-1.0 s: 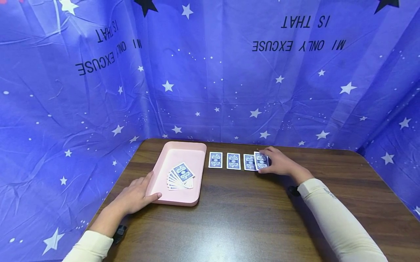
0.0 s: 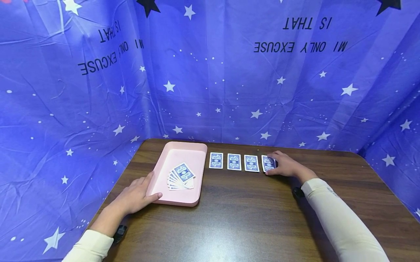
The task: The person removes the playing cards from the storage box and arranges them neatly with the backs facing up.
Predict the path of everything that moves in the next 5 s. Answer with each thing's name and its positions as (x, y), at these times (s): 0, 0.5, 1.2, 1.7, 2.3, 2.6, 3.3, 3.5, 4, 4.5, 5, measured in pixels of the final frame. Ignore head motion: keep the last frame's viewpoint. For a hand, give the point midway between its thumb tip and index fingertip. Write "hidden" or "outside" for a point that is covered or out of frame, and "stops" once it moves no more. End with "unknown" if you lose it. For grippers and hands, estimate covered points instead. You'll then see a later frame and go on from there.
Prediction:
right hand: (267, 165) (267, 165) (253, 157) (227, 153) (196, 158) (185, 166) (180, 173) stops

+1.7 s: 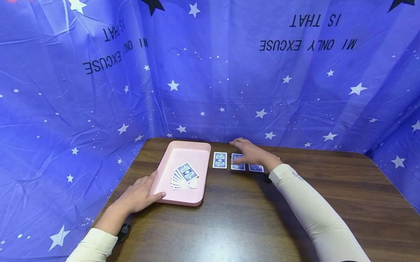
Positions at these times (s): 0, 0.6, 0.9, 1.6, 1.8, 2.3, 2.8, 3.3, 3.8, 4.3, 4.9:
blue-backed playing card: (187, 172) (187, 172) (187, 172) (187, 172) (186, 171) (186, 172) (188, 171) (187, 171) (188, 170) (194, 166) (208, 164)
right hand: (231, 153) (200, 157) (188, 166) (184, 172) (184, 173) (184, 174) (184, 173) (183, 172) (184, 171) (190, 166) (204, 165)

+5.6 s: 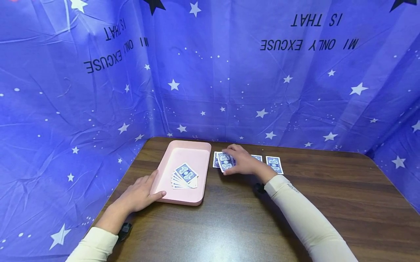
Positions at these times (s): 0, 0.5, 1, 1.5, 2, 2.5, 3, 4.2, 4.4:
blue-backed playing card: (226, 162) (240, 161) (250, 162) (266, 163) (280, 164) (290, 165) (292, 166) stops
right hand: (223, 162) (237, 162) (247, 163) (263, 163) (277, 165) (288, 166) (291, 167) (284, 164) (277, 161)

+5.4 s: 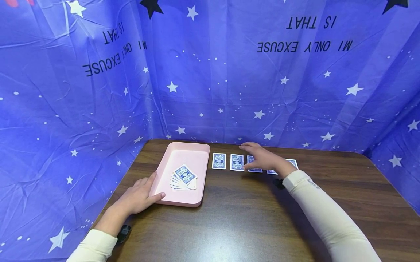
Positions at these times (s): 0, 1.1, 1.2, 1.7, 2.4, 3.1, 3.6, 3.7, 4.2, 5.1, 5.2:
right hand: (242, 158) (210, 162) (208, 162) (198, 166) (186, 172) (183, 174) stops

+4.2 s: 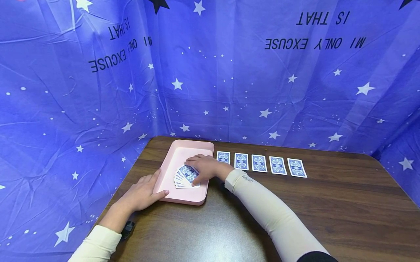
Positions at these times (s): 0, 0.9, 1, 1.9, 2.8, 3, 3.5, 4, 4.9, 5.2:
blue-backed playing card: (188, 173) (189, 172) (189, 172) (198, 165) (219, 159) (225, 157) (238, 155) (253, 154) (279, 158) (287, 160)
right hand: (187, 174) (187, 172) (187, 172) (196, 166) (217, 160) (224, 159) (237, 156) (253, 155) (280, 159) (287, 161)

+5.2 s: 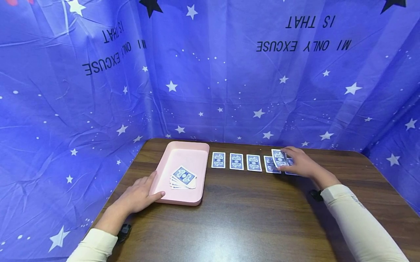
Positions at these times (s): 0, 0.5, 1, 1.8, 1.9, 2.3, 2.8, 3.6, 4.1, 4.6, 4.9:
blue-backed playing card: (280, 159) (295, 163) (307, 166) stops
right hand: (281, 160) (295, 164) (308, 168) (310, 169) (310, 169) (309, 169) (309, 168) (278, 157) (253, 158) (236, 158) (226, 159)

